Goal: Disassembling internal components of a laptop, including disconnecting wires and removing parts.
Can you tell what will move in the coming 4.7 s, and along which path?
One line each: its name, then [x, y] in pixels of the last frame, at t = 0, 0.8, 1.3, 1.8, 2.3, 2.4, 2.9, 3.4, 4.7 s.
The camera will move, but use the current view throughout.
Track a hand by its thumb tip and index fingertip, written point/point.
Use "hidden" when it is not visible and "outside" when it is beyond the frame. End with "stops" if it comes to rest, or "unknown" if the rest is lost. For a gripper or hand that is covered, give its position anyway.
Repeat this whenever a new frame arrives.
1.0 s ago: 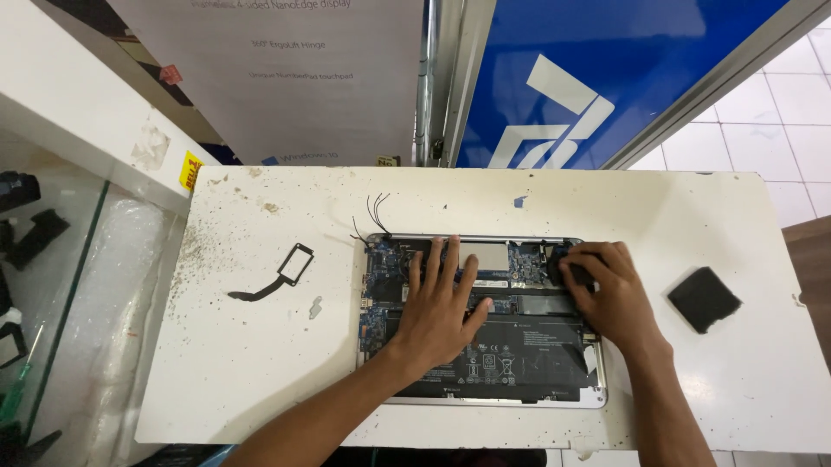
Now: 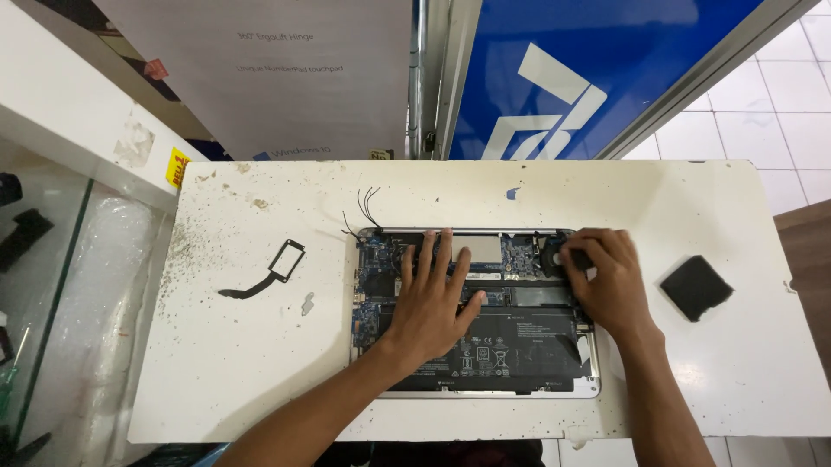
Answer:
small black brush: [580, 259] [600, 242] [573, 268] [603, 244] [582, 262] [579, 259] [609, 250] stops
right hand: [565, 250]/[568, 248] [578, 237]/[580, 236] [556, 257]/[560, 255] [582, 239]/[584, 237] [560, 253]/[563, 250] [565, 249]/[567, 245] [586, 241]/[589, 239] [583, 245]/[586, 244] [601, 256]/[598, 251]

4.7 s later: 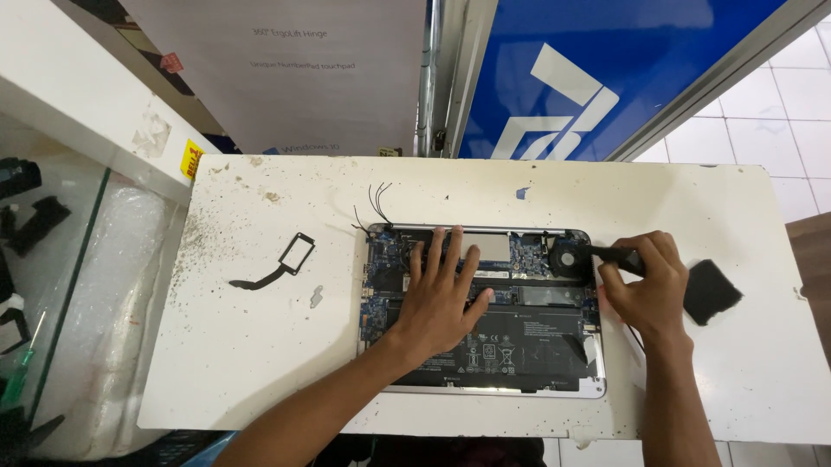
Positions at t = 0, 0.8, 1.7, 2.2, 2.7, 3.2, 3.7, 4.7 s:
small black brush: [615, 256] [616, 254] [612, 248] [605, 254] [600, 256] [591, 245] [606, 254] [588, 268]
right hand: [610, 257]/[607, 252] [616, 260]/[610, 251] [613, 251]/[605, 242] [609, 253]/[599, 244] [603, 253]/[586, 249] [599, 258]/[594, 238] [612, 262]/[600, 246] [603, 271]/[584, 259]

